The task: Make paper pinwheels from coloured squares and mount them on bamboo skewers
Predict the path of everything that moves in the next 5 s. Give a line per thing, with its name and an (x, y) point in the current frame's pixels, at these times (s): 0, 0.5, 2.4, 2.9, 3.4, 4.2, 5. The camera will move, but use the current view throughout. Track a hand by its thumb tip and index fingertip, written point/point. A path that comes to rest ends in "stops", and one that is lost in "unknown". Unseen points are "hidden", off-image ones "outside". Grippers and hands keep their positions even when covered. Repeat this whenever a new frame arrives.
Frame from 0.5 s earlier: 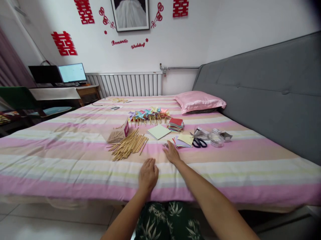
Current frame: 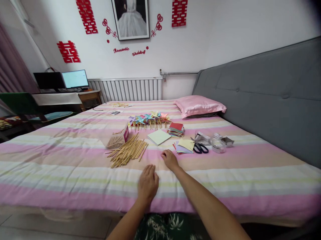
pale yellow paper square: (187, 143) (187, 143) hidden (156, 150) (157, 149) (158, 148) (162, 150)
left hand: (155, 174)/(155, 166) (158, 159)/(159, 154) unknown
right hand: (161, 155)/(161, 151) (162, 155)/(165, 158) (164, 157)/(163, 150) (163, 154)/(164, 149) (166, 151)/(166, 146) (164, 151)/(164, 152) (168, 149)/(168, 148)

